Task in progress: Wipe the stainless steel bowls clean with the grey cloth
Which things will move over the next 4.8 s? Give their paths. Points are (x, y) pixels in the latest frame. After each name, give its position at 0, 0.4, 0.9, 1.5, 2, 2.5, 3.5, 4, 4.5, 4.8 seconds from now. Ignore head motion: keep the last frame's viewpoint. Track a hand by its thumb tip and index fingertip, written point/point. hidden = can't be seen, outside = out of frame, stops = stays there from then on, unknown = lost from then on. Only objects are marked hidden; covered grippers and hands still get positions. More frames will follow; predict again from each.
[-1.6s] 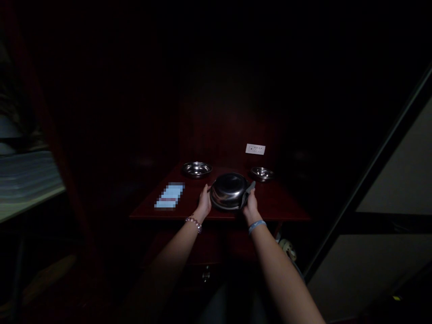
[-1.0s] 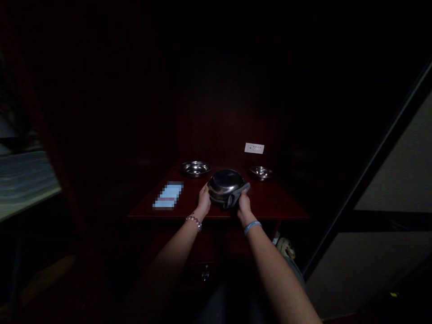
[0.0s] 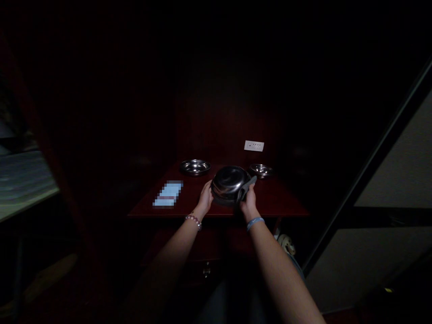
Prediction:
large stainless steel bowl: (229, 184) (225, 183) (227, 187) (223, 185) (226, 191) (227, 186) (226, 191) (226, 192) (227, 186) (226, 187)
grey cloth: (246, 188) (241, 188) (247, 189) (237, 190) (245, 191) stops
right hand: (251, 182)/(241, 180) (245, 181)/(239, 180) (250, 182)/(242, 182) (242, 182)/(235, 183) (246, 179)/(240, 183) (249, 180)/(242, 179) unknown

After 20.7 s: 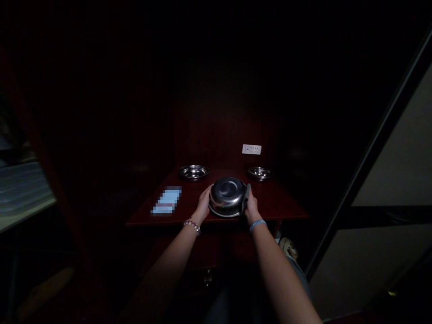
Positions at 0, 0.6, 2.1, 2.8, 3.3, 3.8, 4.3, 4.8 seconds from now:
large stainless steel bowl: (227, 196) (232, 193) (232, 190) (226, 195) (231, 192) (230, 192) (229, 196) (235, 192)

